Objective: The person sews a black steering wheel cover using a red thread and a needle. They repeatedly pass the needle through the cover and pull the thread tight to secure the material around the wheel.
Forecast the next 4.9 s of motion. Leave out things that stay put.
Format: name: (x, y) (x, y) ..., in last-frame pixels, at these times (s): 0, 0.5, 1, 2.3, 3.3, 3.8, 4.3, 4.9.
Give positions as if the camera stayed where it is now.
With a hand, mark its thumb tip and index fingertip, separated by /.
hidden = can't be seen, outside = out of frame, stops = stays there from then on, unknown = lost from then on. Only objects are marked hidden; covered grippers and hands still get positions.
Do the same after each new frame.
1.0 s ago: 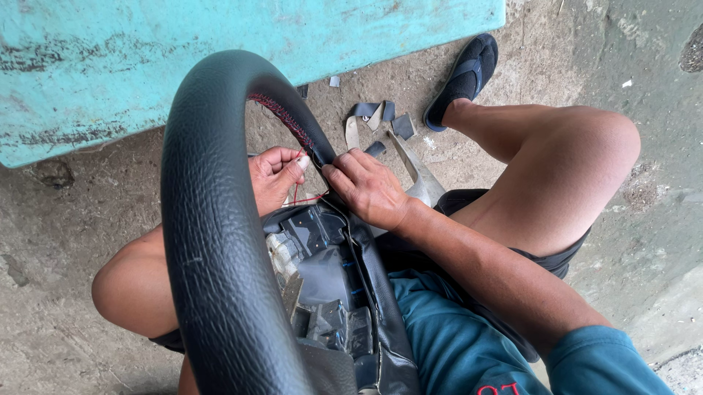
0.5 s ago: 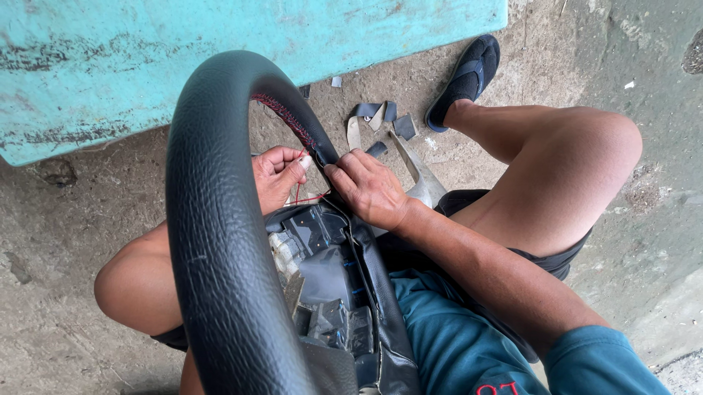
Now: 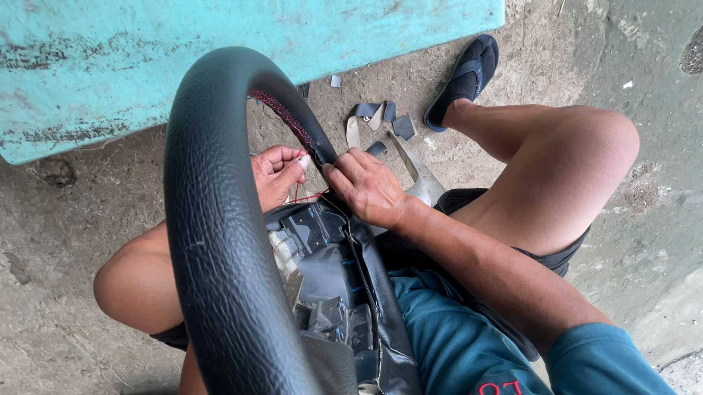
right hand: (334, 191)/(325, 168) (333, 189)/(324, 167) (333, 189)/(325, 168) (335, 188)/(327, 165) (329, 178)/(333, 167) (318, 156)/(332, 161) (322, 156)/(333, 157) (319, 149)/(316, 132)

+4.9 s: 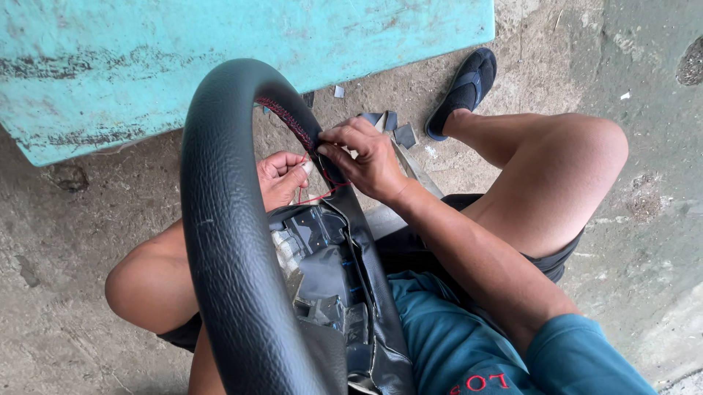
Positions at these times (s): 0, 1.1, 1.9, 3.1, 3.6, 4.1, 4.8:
black leather-covered steering wheel: (282, 238) (277, 237) (281, 238) (280, 241) (273, 237) (267, 235) (266, 232)
red thread: (304, 199) (462, 183) (319, 152) (319, 145) (326, 156) stops
sewing needle: (320, 160) hidden hidden hidden (304, 166) (298, 155) (305, 144)
left hand: (307, 168)/(310, 168) (298, 167)/(296, 159) (249, 149)/(259, 158) (306, 141)/(302, 140) (296, 146)/(304, 148) (311, 151)/(304, 143) (312, 148)/(305, 143)
right hand: (324, 153)/(322, 137) (669, 218)/(657, 228) (369, 116)/(363, 135) (330, 144)/(339, 145) (338, 154)/(359, 170) stops

